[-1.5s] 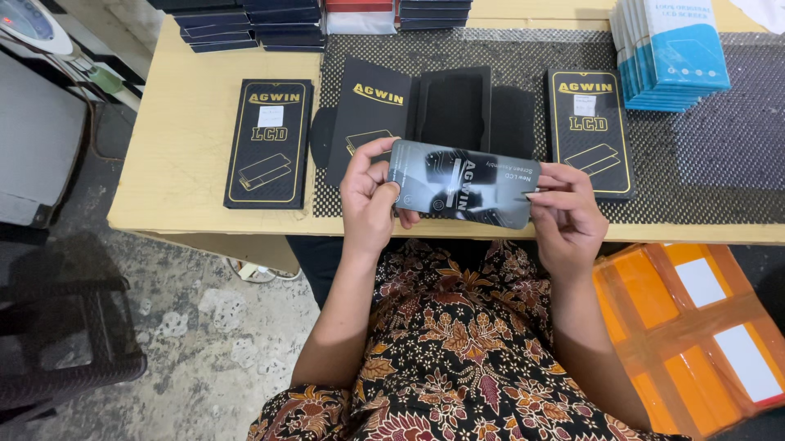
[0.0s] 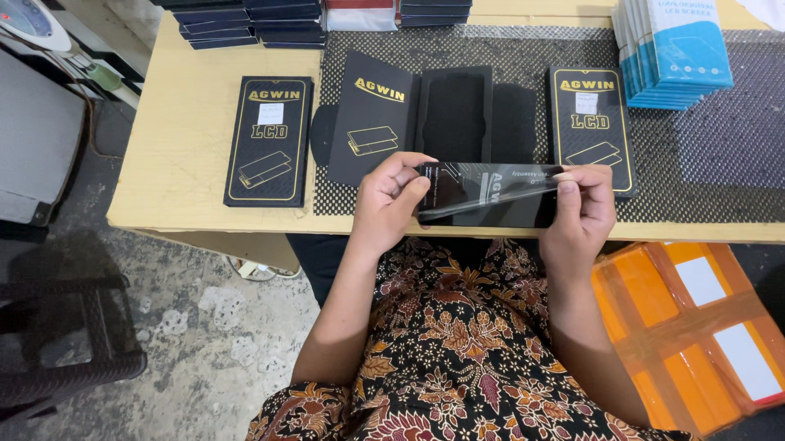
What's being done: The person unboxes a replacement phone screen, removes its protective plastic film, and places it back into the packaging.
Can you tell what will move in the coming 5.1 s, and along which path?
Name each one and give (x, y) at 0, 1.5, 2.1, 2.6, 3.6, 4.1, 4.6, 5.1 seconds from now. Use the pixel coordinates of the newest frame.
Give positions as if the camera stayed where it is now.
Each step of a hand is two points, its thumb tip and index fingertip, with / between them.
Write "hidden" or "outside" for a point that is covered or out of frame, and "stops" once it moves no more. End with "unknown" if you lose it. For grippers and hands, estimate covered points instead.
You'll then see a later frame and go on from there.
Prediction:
left hand: (421, 180)/(431, 163) (421, 169)/(435, 155) (419, 167)/(431, 150) (418, 166)/(431, 147) (426, 181)/(432, 164) (432, 180)/(439, 167) (421, 177)/(429, 161) (422, 177)/(430, 159)
right hand: (569, 179)/(562, 184) (572, 183)/(570, 190) (572, 186)/(570, 193) (570, 182)/(571, 188) (583, 154)/(580, 162) (585, 211)/(568, 222) (589, 244)/(585, 247) (436, 278)/(434, 202)

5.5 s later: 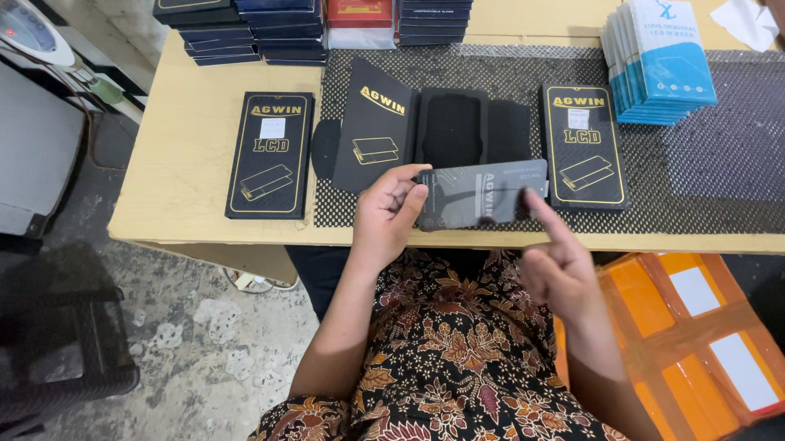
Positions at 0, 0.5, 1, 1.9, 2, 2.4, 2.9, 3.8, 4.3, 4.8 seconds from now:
phone LCD screen with printed film: (482, 195) (477, 167) (475, 121) (500, 166) (500, 166) (500, 176) (512, 188) stops
left hand: (423, 186)/(431, 168) (408, 175)/(410, 154) (441, 193)/(423, 166) (472, 215)/(474, 205) (473, 216)/(475, 204) (476, 222)/(480, 203) stops
right hand: (530, 250)/(530, 191) (557, 238)/(549, 203) (494, 191)/(488, 155) (507, 187)/(493, 182) (512, 185)/(494, 181) (517, 181)/(502, 172) (548, 163)/(539, 143) (556, 159)/(534, 142) (571, 158)/(544, 137) (573, 156)/(541, 132)

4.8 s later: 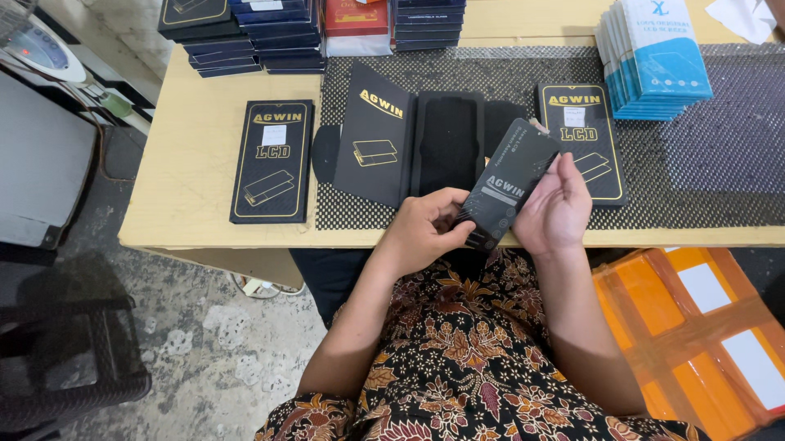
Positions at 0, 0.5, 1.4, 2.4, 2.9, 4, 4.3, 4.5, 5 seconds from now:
phone LCD screen with printed film: (505, 184) (507, 186) (481, 150) (442, 167) (483, 134) (447, 146) stops
left hand: (474, 224)/(479, 205) (474, 225)/(479, 207) (456, 196)/(451, 169) (437, 199)/(450, 170) (489, 201)/(456, 126) (425, 172)/(432, 145) (426, 177)/(428, 162) (426, 177)/(431, 164) (448, 219)/(438, 172)
right hand: (567, 153)/(535, 130) (565, 154)/(536, 132) (490, 193)/(483, 176) (455, 230)/(456, 185) (475, 174)/(469, 139) (458, 166)/(462, 123) (461, 171)/(462, 133) (460, 173)/(459, 136) (477, 197)/(472, 156)

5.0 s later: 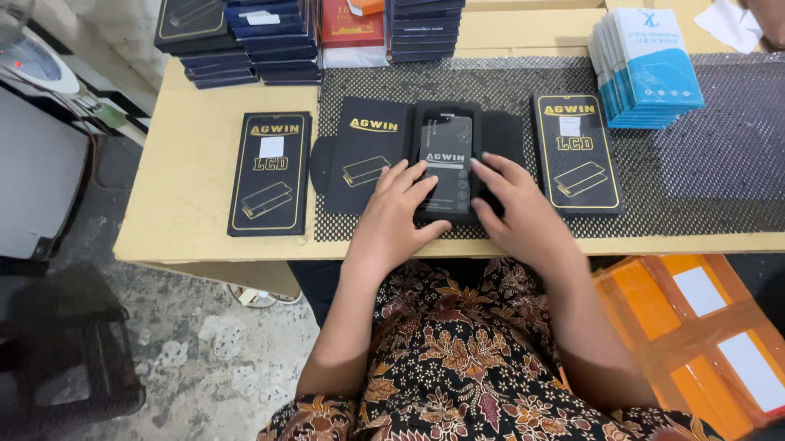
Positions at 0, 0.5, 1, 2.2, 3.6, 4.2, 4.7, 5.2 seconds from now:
black AGWIN LCD box: (412, 160) (412, 160) (412, 160) (412, 160) (427, 148) (441, 150) (450, 150) (450, 153)
black foam sheet: (503, 137) (499, 154) (436, 148) (440, 151) (440, 151) (440, 151) hidden hidden
left hand: (447, 227)/(436, 180) (449, 219)/(429, 178) (446, 211)/(428, 190) (365, 215)/(300, 188) (379, 204)/(361, 160) (396, 204)/(383, 163) (424, 211)/(424, 180) (427, 217)/(432, 196)
right hand: (476, 205)/(470, 164) (504, 188)/(504, 178) (449, 191)/(445, 169) (434, 202)/(432, 155) (430, 220)/(421, 191) (437, 232)/(420, 201) (488, 187)/(475, 148) (477, 191)/(475, 164)

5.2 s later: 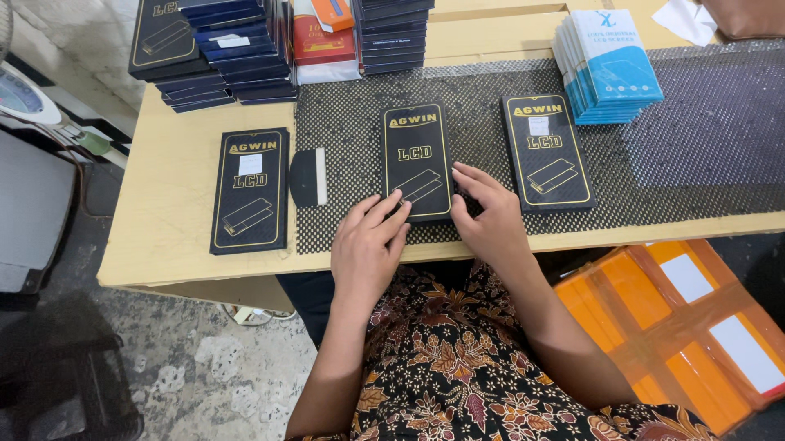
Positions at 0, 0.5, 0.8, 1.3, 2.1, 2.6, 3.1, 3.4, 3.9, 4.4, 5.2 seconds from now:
black AGWIN LCD box: (416, 163) (416, 165) (416, 166) (420, 165) (555, 147) (552, 149) (556, 149) (557, 156) stops
black AGWIN LCD box with white sticker: (250, 189) (250, 189) (250, 189) (250, 189) (250, 189) (250, 189) (250, 189) (250, 189) (296, 206) (287, 200) (268, 195)
left hand: (407, 226)/(411, 204) (407, 227)/(411, 206) (404, 227)/(407, 206) (413, 228)/(407, 197) (546, 218)/(551, 181) (536, 215)/(549, 183) (526, 213)/(531, 174) (471, 217)/(474, 194) (350, 252)/(305, 213) (331, 246)/(285, 217) (328, 234)/(288, 216)
right hand: (454, 197)/(450, 171) (451, 196)/(449, 174) (450, 196)/(449, 177) (444, 214)/(451, 180) (570, 213)/(593, 167) (569, 218)/(593, 166) (566, 220)/(598, 161) (580, 233)/(594, 197) (391, 274)/(377, 230) (345, 260)/(324, 222) (343, 269)/(316, 225)

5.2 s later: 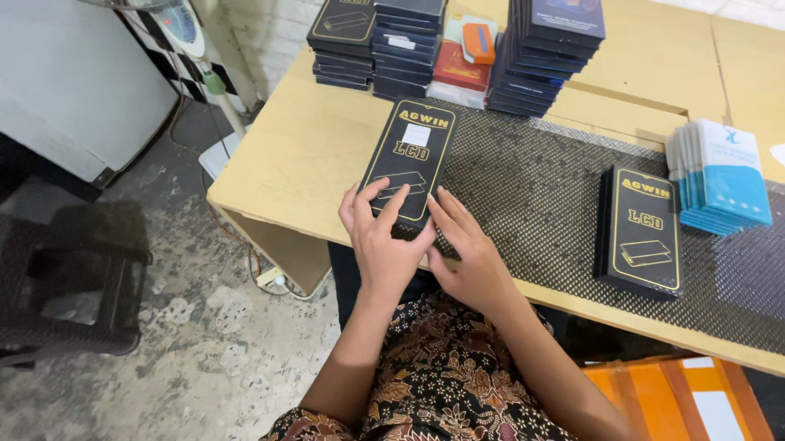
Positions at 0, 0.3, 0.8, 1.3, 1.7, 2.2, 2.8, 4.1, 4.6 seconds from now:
black AGWIN LCD box with white sticker: (408, 162) (474, 171) (515, 195) (522, 202) (511, 200) (494, 195) (483, 193) stops
black foam sheet: hidden hidden hidden hidden (529, 200) (529, 200) (529, 200) (514, 198) (545, 191)
left hand: (430, 217)/(408, 187) (493, 227)/(482, 199) (528, 253)/(506, 210) (514, 261)/(508, 221) (489, 226)/(475, 197) (420, 206)/(405, 164) (410, 204)/(426, 197) (502, 245)/(496, 204) (498, 247)/(515, 215)
right hand: (430, 251)/(428, 203) (488, 256)/(491, 207) (521, 266)/(531, 235) (529, 265)/(546, 231) (530, 256)/(549, 230) (527, 259)/(540, 229) (518, 261)/(528, 227) (504, 243)/(513, 210) (520, 233)/(534, 190)

